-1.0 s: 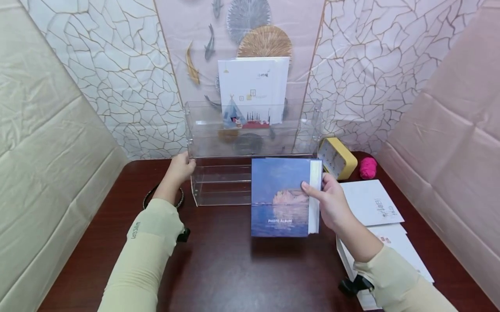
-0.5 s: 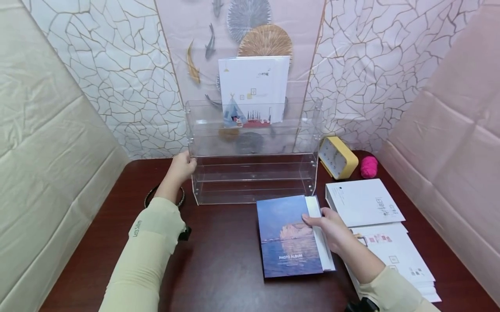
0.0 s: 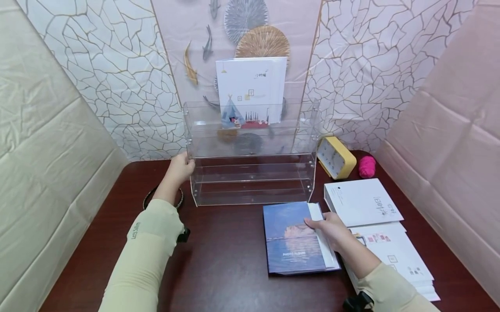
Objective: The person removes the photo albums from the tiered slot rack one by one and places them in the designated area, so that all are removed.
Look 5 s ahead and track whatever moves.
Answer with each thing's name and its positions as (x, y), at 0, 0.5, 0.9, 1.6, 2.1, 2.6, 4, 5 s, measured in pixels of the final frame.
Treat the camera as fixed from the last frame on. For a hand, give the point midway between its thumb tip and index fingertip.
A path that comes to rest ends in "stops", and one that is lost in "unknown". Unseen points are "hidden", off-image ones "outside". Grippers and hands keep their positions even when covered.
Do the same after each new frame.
white photo album with teepee illustration: (251, 93) (251, 93) (251, 93) (251, 93) (251, 93) (251, 93) (242, 88) (249, 74)
right hand: (313, 219) (317, 218) (314, 221) (297, 152) (294, 86) (285, 78) (269, 76) (274, 61)

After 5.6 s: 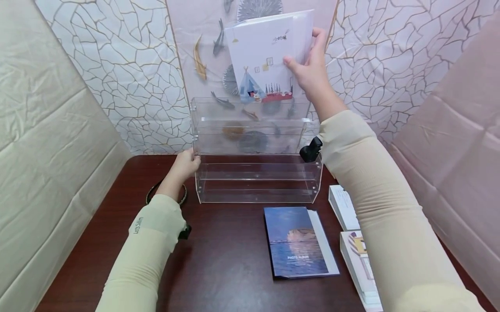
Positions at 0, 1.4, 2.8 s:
white photo album with teepee illustration: (269, 58) (241, 176) (226, 243)
right hand: (298, 46) (273, 164) (253, 225)

